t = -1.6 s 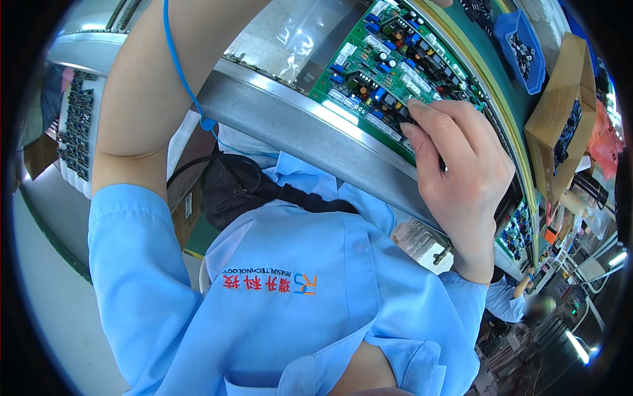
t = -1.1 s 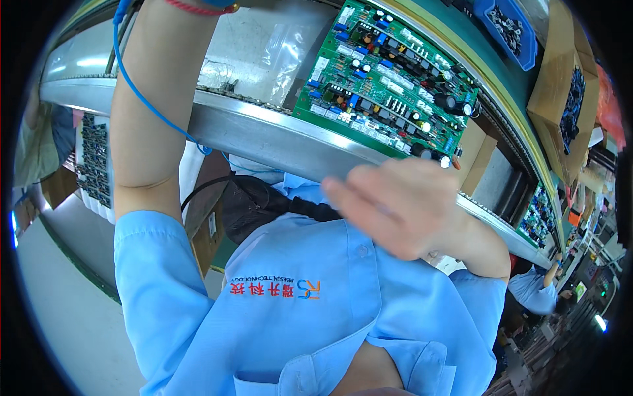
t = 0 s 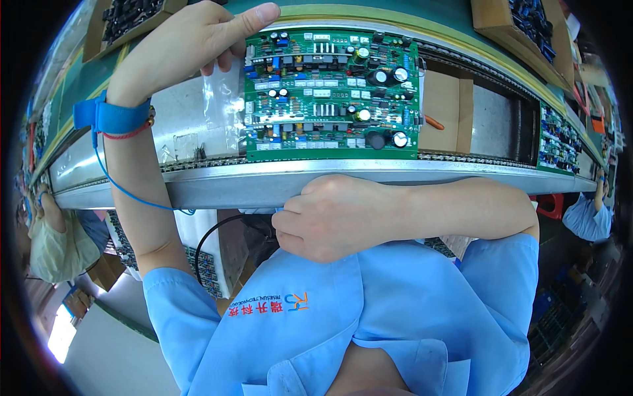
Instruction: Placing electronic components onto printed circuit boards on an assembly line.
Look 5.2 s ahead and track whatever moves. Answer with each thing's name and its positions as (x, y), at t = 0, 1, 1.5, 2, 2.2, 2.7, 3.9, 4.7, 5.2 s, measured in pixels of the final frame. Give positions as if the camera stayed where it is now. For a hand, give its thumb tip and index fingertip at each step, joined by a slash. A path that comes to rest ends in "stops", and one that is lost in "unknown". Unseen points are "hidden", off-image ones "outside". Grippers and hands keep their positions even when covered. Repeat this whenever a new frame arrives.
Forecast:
left hand: (266, 20)/(225, 59) (276, 21)/(244, 70) unknown
right hand: (305, 233)/(307, 227) (299, 233)/(305, 225) (299, 234)/(306, 228) (299, 232)/(308, 228) (297, 233)/(306, 228) (300, 235)/(309, 228) (284, 218)/(258, 202) (282, 212)/(249, 196) (283, 212)/(251, 195)

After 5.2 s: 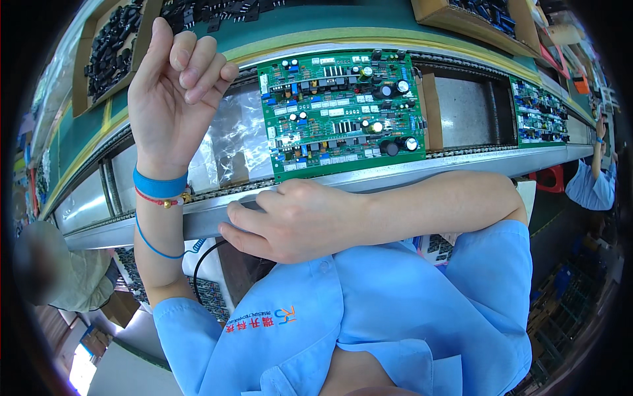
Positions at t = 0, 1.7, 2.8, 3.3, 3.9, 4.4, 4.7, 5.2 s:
green circuit board panel: (341, 111) (341, 111) (341, 111) (341, 111) (362, 108) (459, 105) (483, 104) (479, 104)
right hand: (263, 235)/(232, 223) (267, 231)/(240, 220) (286, 226)/(249, 219) (283, 222)/(229, 178) (306, 208)/(262, 176) (398, 181)/(400, 139) (442, 172)/(445, 133) (457, 176)/(450, 141)

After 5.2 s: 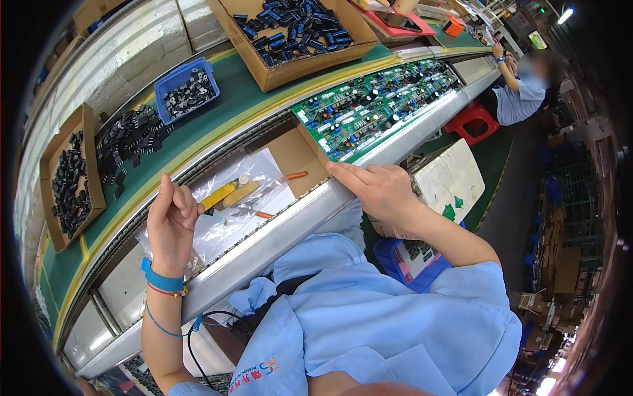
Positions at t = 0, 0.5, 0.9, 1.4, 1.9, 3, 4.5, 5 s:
green circuit board panel: (344, 120) (347, 118) (347, 118) (347, 118) (347, 118) (361, 100) (386, 97) (388, 96)
green circuit board panel: (415, 87) (415, 87) (415, 87) (415, 95) (420, 99) (430, 80) stops
left hand: (161, 175)/(174, 207) (165, 177)/(179, 212) (169, 182)/(181, 214) (178, 187)/(190, 218) (181, 185)/(193, 216) (165, 180)/(179, 213) (174, 184)/(187, 216) (185, 187)/(194, 221)
right hand: (359, 185)/(334, 164) (355, 182)/(333, 168) (463, 88)/(467, 78) (465, 92)/(467, 84) (467, 90)/(470, 79) (342, 140)/(328, 136) (337, 124)/(325, 92) (336, 125)/(328, 91)

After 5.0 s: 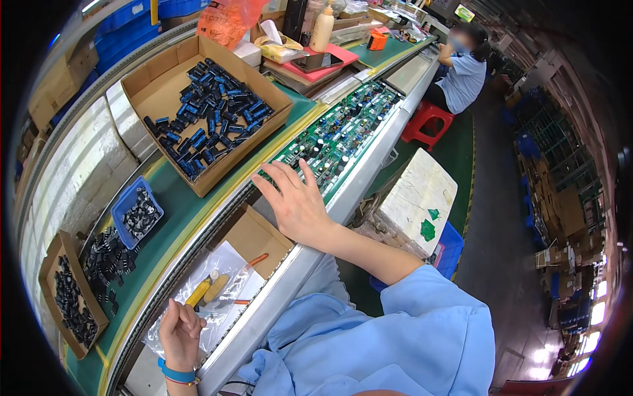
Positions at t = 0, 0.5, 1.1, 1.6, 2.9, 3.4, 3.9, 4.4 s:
green circuit board panel: (316, 158) (315, 160) (311, 159) (314, 156) (317, 146) (318, 147) (329, 135) (350, 117)
green circuit board panel: (367, 109) (367, 109) (367, 109) (367, 107) (367, 103) (367, 104) (373, 98) (386, 90)
right hand: (278, 204)/(258, 176) (279, 201)/(259, 176) (283, 199)/(261, 173) (291, 191)/(271, 165) (304, 181)/(283, 155) (306, 178)/(287, 153) (319, 163)/(302, 137) (343, 139)/(334, 111)

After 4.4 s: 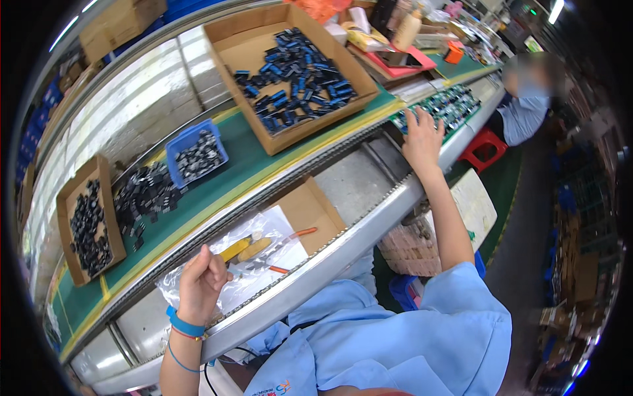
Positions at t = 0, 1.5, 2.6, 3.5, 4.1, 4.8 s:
green circuit board panel: (423, 119) (445, 105) (454, 108) stops
green circuit board panel: (457, 103) (470, 94) stops
left hand: (200, 244)/(211, 277) (201, 247)/(211, 275) (222, 225)/(234, 249) (214, 230)/(232, 256) (213, 232)/(231, 257) (218, 227)/(232, 255)
right hand: (409, 138)/(408, 109) (431, 118)/(438, 100) (327, 124)/(310, 119) (264, 227)/(247, 229) (260, 225)/(243, 227) (259, 219)/(245, 216)

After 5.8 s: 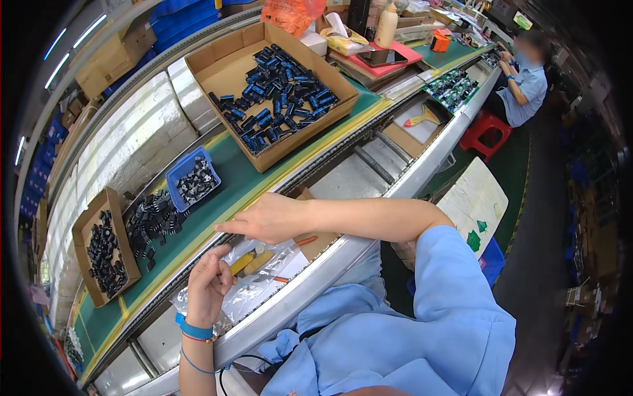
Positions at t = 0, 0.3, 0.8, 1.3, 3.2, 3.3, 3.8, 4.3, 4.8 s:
left hand: (209, 254)/(228, 257) (222, 255)/(236, 243) (250, 245)/(260, 258) (282, 294)/(272, 288) (251, 281)/(210, 239) (249, 277)/(202, 235) (233, 286)/(223, 240) stops
right hand: (247, 234)/(219, 230) (261, 254)/(221, 250) (283, 251)/(265, 248) (302, 242)/(277, 239) (287, 241)/(243, 208) (279, 241)/(240, 200) (291, 243)/(244, 214) (285, 246)/(241, 225) (293, 248)/(245, 229)

